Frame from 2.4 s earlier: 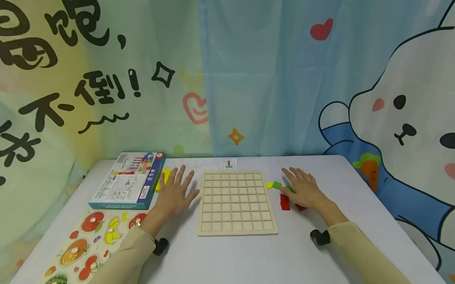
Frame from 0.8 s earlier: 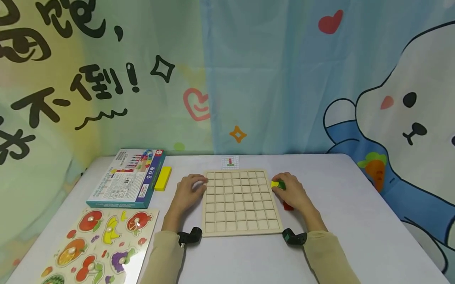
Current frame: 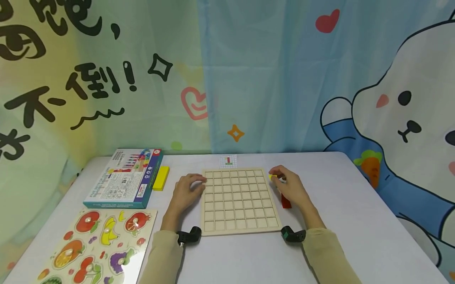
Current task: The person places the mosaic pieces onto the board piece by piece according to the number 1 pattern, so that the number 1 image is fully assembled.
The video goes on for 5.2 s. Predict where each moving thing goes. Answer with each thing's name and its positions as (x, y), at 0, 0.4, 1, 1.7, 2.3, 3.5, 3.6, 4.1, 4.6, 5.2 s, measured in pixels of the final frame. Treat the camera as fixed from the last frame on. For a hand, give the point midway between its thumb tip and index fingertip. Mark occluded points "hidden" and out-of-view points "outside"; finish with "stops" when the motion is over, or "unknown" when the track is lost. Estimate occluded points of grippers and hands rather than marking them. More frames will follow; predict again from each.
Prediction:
small yellow mosaic tile: (272, 177) (262, 181) (246, 180) (232, 179) (227, 180) stops
right hand: (274, 174) (266, 174) (253, 175) (238, 174) (233, 174) (233, 177) (235, 176) (248, 177) (268, 178) (292, 189)

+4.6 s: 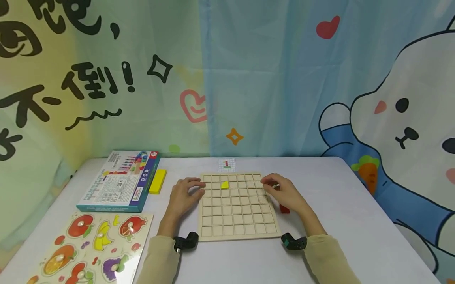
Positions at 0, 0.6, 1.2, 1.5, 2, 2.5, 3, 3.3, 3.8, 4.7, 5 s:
red square mosaic tile: (300, 209) (300, 209) (300, 209) (300, 208) (298, 207) (286, 200) (278, 197) (274, 196) (261, 191) (243, 185) (239, 183)
right hand: (267, 182) (291, 193) (302, 208) (302, 209) (299, 207) (290, 198) (281, 198) (276, 196) (263, 189) (246, 184) (242, 183)

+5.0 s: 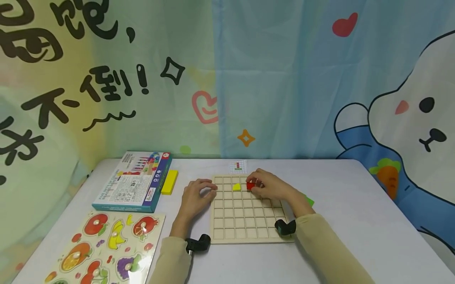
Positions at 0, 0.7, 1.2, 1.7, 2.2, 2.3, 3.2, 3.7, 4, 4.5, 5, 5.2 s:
right hand: (254, 185) (249, 185) (249, 186) (252, 184) (261, 187) (263, 187) (287, 199) (296, 206) (298, 209) stops

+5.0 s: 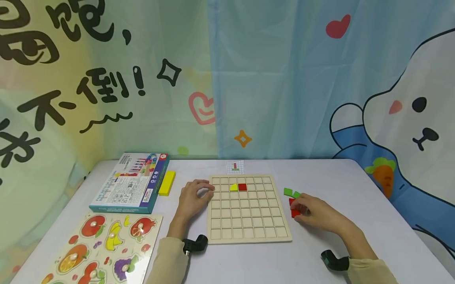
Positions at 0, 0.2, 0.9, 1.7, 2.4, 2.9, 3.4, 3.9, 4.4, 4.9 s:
red square mosaic tile: (296, 213) (295, 212) (287, 204) (266, 198) (256, 197) (248, 195) (245, 195) stops
right hand: (297, 212) (297, 211) (288, 204) (267, 198) (258, 196) (251, 194) (247, 193) (247, 194) (253, 193) (271, 195)

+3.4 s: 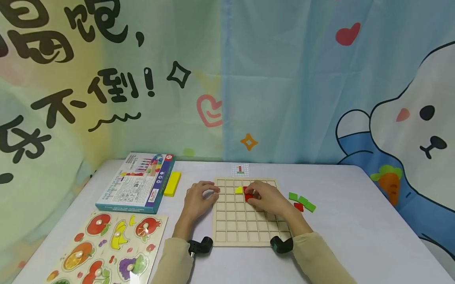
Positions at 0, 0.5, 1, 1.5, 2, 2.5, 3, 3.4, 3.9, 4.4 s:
red square mosaic tile: (299, 207) (299, 207) (299, 207) (299, 207) (299, 207) (299, 207) (299, 206) (296, 205) (289, 202) (281, 203)
right hand: (252, 196) (252, 197) (258, 196) (277, 199) (296, 200) (298, 204) (299, 205) (296, 203) (289, 201) (282, 202)

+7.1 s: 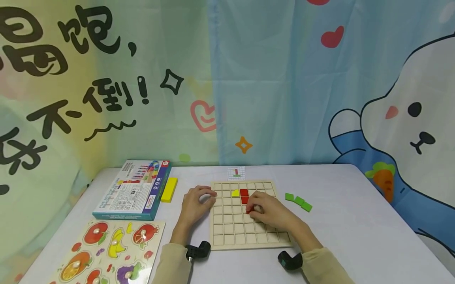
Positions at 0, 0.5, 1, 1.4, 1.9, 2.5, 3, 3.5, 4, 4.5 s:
right hand: (254, 210) (257, 209) (255, 208) (255, 208) (261, 205) (276, 197) (290, 196) (291, 196) (289, 195) (283, 195)

